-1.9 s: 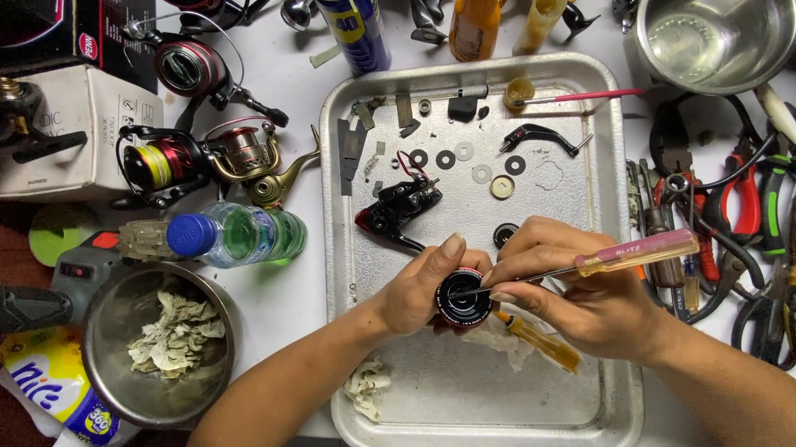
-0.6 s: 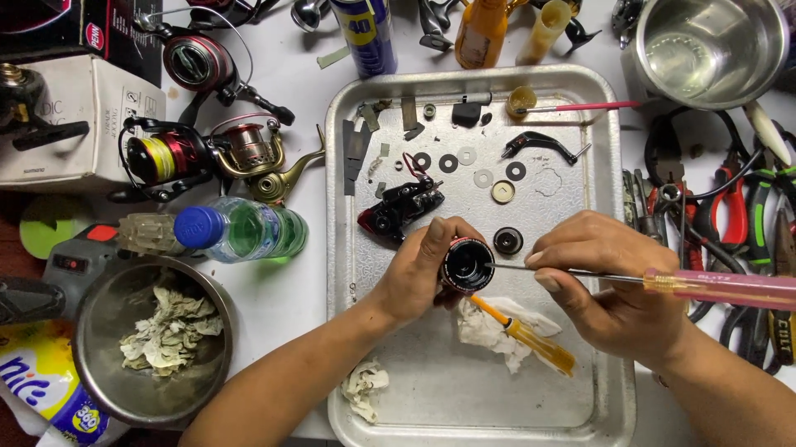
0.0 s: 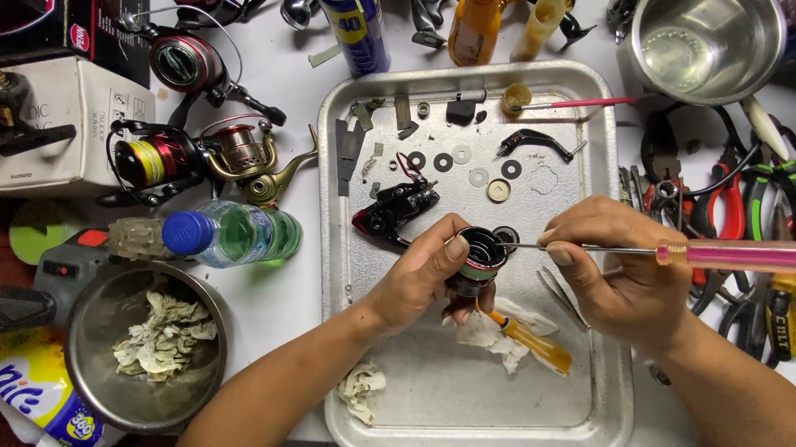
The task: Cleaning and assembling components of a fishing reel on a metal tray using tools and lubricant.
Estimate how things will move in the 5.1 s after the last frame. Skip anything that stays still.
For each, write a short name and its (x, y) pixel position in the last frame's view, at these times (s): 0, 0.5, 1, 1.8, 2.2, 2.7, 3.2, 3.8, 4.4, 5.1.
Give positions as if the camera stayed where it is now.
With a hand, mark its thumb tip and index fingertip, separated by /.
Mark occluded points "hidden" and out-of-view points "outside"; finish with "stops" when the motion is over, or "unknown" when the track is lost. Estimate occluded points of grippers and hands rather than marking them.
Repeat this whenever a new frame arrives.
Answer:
black and red reel spool with green line: (476, 258) (480, 264) (482, 262) (486, 262) (493, 288) (495, 300) (497, 300) (496, 304) (498, 308) (485, 275)
pink-handled screwdriver: (665, 253) (689, 257) (649, 316) (675, 232) (689, 231) (659, 259) (627, 254) (666, 197) (654, 209) (613, 208)
left hand: (465, 245)/(474, 255) (497, 307)/(476, 238) (501, 311)/(478, 229) (501, 311)/(479, 228) (495, 338)/(495, 254) (493, 357)/(501, 266) (506, 350)/(508, 269) (486, 349)/(507, 270) (490, 361)/(509, 276) (460, 289)/(497, 255)
right hand: (553, 252)/(550, 242) (576, 258)/(564, 249) (536, 284)/(536, 266) (559, 253)/(554, 258) (578, 261)/(569, 274) (553, 288)/(559, 296) (541, 294)/(549, 306) (599, 254)/(581, 283) (587, 262)/(571, 289) (576, 258)/(643, 278)

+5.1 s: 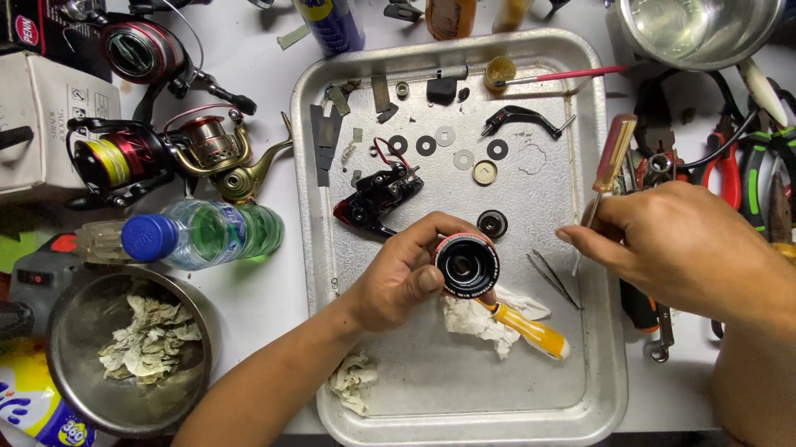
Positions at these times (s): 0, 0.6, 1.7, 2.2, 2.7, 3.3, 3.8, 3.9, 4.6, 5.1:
black and red reel spool with green line: (466, 264) (452, 254) (380, 207) (396, 214) (380, 244) (388, 246) (461, 336) (451, 344) (425, 333) (413, 319)
pink-handled screwdriver: (601, 186) (576, 203) (542, 225) stops
black drag washer: (397, 145) (397, 145) (397, 145) (397, 145) (397, 145) (395, 145) (515, 199) (558, 186) (665, 21) (668, 14)
left hand: (438, 282)/(480, 242) (422, 251)/(478, 247) (351, 213)/(392, 192) (380, 236)/(393, 177) (331, 260)/(394, 206) (345, 269)/(402, 208) (474, 382)/(458, 302) (464, 389)/(451, 314) (442, 363)/(427, 311) (429, 353)/(417, 298)
right hand: (565, 239)/(634, 257) (571, 250)/(617, 255) (549, 258)/(600, 257) (484, 166)/(479, 148) (445, 151)/(435, 130) (401, 150)/(397, 130) (522, 204)/(525, 196) (565, 193)/(572, 184) outside (677, 24)/outside

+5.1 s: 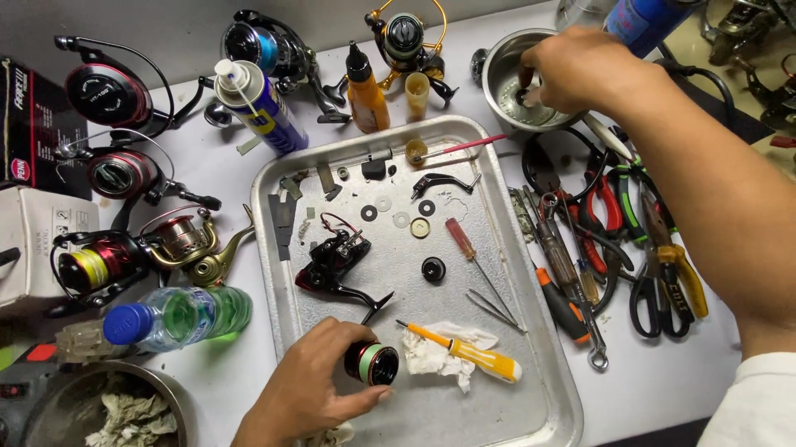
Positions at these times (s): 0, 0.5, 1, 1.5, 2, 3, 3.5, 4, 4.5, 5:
black and red reel spool with green line: (372, 363) (374, 362) (373, 365) (371, 364) (372, 364) (366, 365) (366, 374) (363, 388) (354, 403) (339, 409)
black drag washer: (524, 96) (526, 95) (525, 97) (526, 90) (516, 90) (536, 54) (548, 71) (505, 147) (432, 364) hidden
left hand: (389, 391)/(374, 343) (388, 389)/(374, 342) (386, 390)/(371, 345) (386, 389)/(371, 342) (385, 390)/(370, 344) (386, 391)/(370, 343) (382, 390)/(377, 345) (368, 375)/(373, 341) (363, 371)/(371, 355) (425, 375)/(419, 365)
right hand: (531, 101)/(526, 81) (533, 98)/(536, 75) (540, 76)/(536, 72) (538, 87)/(541, 82) (522, 99)/(521, 80) (543, 47)/(549, 41) (559, 63)/(563, 63) (500, 164)/(506, 161) (439, 361)/(443, 354) (462, 368)/(463, 346)

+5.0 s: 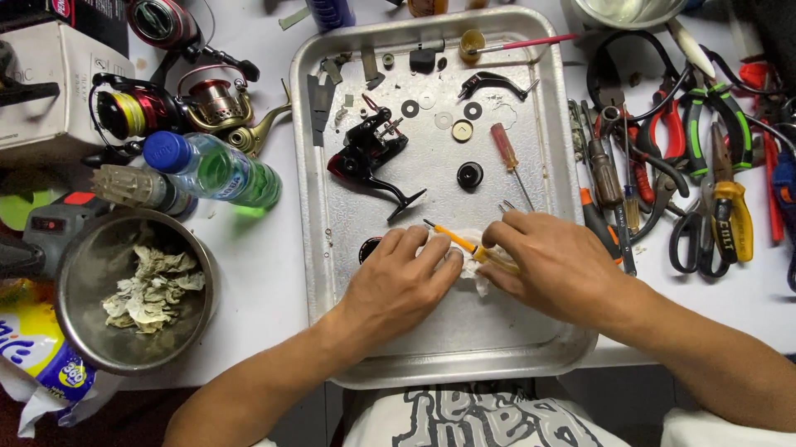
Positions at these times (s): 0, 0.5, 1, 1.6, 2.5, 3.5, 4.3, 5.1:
yellow-orange screwdriver: (479, 253) (511, 252) (551, 220) (550, 149) stops
white tissue: (471, 263) (484, 257) (487, 260) (493, 211) (464, 175) (455, 198) (455, 229) (464, 206)
left hand: (453, 264)/(447, 258) (459, 267)/(448, 264) (439, 253)/(446, 259) (464, 213)/(466, 193) (487, 185)/(467, 117) (466, 183)/(455, 174) (456, 219)/(431, 217) (473, 194)/(439, 198)
right hand: (488, 270)/(493, 249) (517, 277)/(515, 226) (539, 244)/(555, 204) (504, 188)/(478, 179) (487, 161)/(477, 157) (469, 182)/(467, 185) (466, 211)/(493, 227) (478, 185)/(479, 214)

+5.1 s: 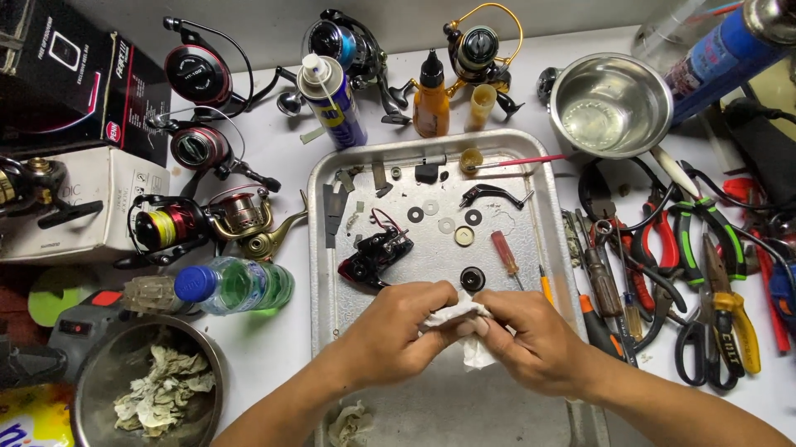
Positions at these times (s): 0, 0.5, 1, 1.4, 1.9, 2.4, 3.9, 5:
white tissue: (465, 325) (470, 331) (470, 324) (465, 314) (461, 322) (466, 315) (467, 306) (483, 290)
left hand: (471, 329)/(440, 327) (465, 331)/(447, 331) (444, 333)/(448, 328) (459, 312)/(445, 320) (444, 322)/(441, 326) (462, 309)/(440, 320) (466, 321)/(457, 314) (461, 311)/(441, 323)
right hand: (476, 321)/(479, 340) (479, 315)/(484, 335) (479, 310)/(470, 327) (477, 308)/(475, 322) (466, 327)/(467, 335) (473, 304)/(473, 319) (468, 337)/(471, 298) (490, 288)/(487, 289)

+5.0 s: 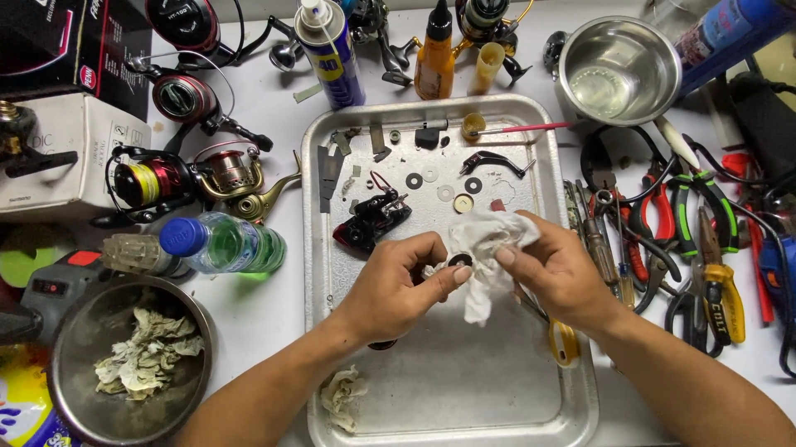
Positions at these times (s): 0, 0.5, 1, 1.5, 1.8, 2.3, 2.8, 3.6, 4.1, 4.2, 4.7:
black drag washer: (460, 262) (473, 268) (490, 265) (490, 264) (490, 264) (491, 264) (480, 273) (483, 268) (484, 271) (479, 271) (476, 268)
white tissue: (488, 252) (468, 231) (482, 216) (500, 243) (499, 238) (500, 243) (481, 267) (483, 253) stops
left hand: (465, 272)/(444, 285) (478, 284)/(456, 290) (473, 274)/(463, 259) (473, 276)/(474, 270) (470, 273)/(472, 273) (472, 276)/(477, 244) (467, 275)/(468, 270) (468, 278)/(472, 274) (469, 278)/(472, 275) (465, 274)/(467, 272) (463, 270)/(465, 267)
right hand: (494, 250)/(491, 252) (495, 268)/(494, 253) (500, 265)/(495, 262) (488, 278)/(504, 287) (497, 270)/(500, 275) (503, 258)/(503, 263) (485, 285)/(482, 280) (488, 277)/(488, 272) (491, 276)/(487, 268) (487, 275)/(484, 268) (486, 270)/(485, 263)

